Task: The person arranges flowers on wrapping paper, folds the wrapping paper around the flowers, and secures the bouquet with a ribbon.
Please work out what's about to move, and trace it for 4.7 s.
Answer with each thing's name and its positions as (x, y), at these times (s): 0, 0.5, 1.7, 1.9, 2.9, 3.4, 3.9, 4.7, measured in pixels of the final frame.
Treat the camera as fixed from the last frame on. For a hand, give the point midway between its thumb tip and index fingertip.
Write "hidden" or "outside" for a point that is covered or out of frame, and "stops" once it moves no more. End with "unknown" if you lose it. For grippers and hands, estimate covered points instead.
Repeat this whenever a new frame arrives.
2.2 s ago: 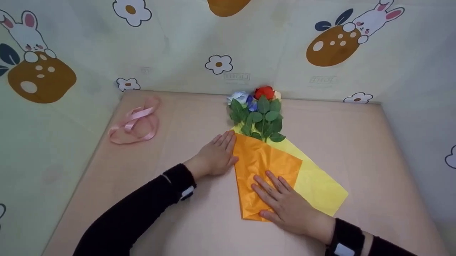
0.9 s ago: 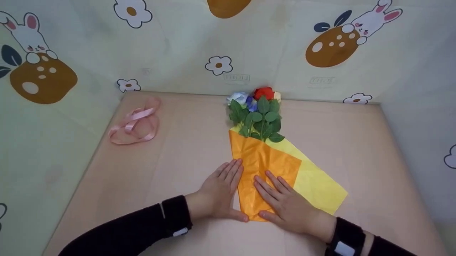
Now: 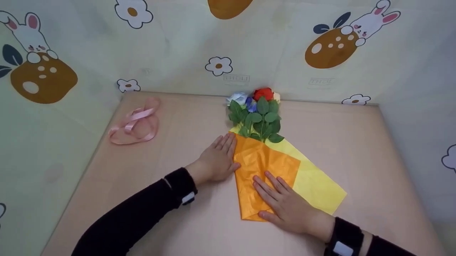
orange and yellow wrapping paper: (271, 175) (271, 176) (273, 179) (275, 180) (276, 181) (275, 179) (274, 177) (257, 173)
left hand: (236, 155) (245, 182) stops
right hand: (253, 200) (261, 198) (313, 176) (314, 177) (323, 198) unknown

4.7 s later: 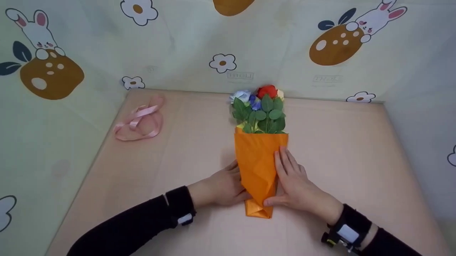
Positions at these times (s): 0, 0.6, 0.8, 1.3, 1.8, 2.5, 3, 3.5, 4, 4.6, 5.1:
left hand: (253, 187) (220, 140) (233, 149) (251, 178) (249, 181) (247, 183) (250, 184) (264, 199) unknown
right hand: (266, 179) (259, 177) (257, 178) (257, 177) (270, 154) unknown

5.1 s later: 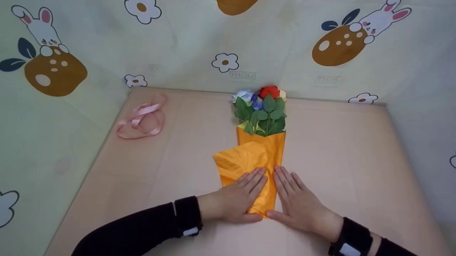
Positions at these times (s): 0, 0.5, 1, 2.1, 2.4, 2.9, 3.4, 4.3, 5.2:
left hand: (263, 199) (263, 200) (263, 200) (245, 178) (250, 175) (253, 180) (250, 179) (227, 176) (249, 184)
right hand: (266, 194) (270, 168) (271, 158) (268, 195) unknown

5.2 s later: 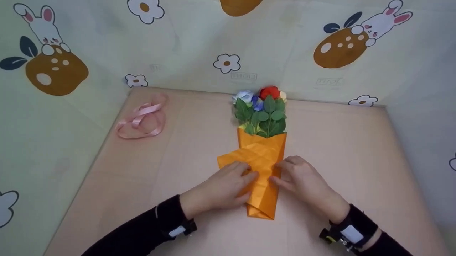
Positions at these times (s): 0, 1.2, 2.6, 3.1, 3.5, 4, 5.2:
pink satin ribbon: (143, 118) (143, 118) (143, 118) (143, 115) (153, 118) (226, 135) (260, 140)
left hand: (250, 185) (239, 178) (210, 155) (156, 123) (177, 122) (254, 143) (247, 144)
right hand: (269, 176) (273, 175) (272, 168) (269, 172) (267, 173) (264, 171) (317, 139)

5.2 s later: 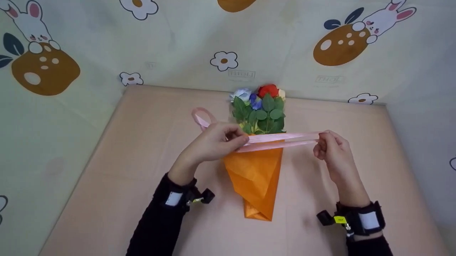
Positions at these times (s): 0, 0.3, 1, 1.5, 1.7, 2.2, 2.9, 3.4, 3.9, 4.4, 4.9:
pink satin ribbon: (258, 141) (258, 143) (267, 170) (269, 160) (269, 147) (262, 166) (259, 167) (255, 186) (255, 216) (255, 226) (256, 226)
left hand: (245, 145) (240, 150) (231, 173) (187, 161) (171, 149) (153, 159) (204, 159) (208, 186) (198, 215) (198, 215) (206, 176)
right hand: (316, 139) (330, 135) (323, 159) (351, 168) (368, 160) (362, 179) (301, 170) (291, 200) (301, 230) (302, 231) (295, 199)

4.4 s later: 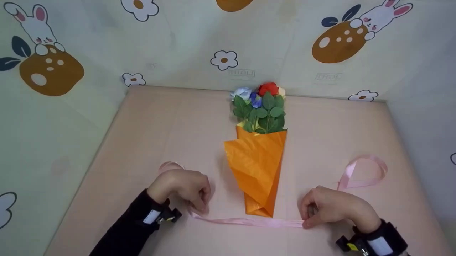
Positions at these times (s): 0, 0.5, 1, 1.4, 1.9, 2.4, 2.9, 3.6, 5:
left hand: (200, 212) (208, 173) (218, 151) (242, 165) (244, 175) (237, 180) (238, 179) (240, 163) (245, 153)
right hand: (303, 226) (295, 195) (283, 169) (272, 169) (274, 170) (269, 173) (262, 169) (252, 165) (250, 165)

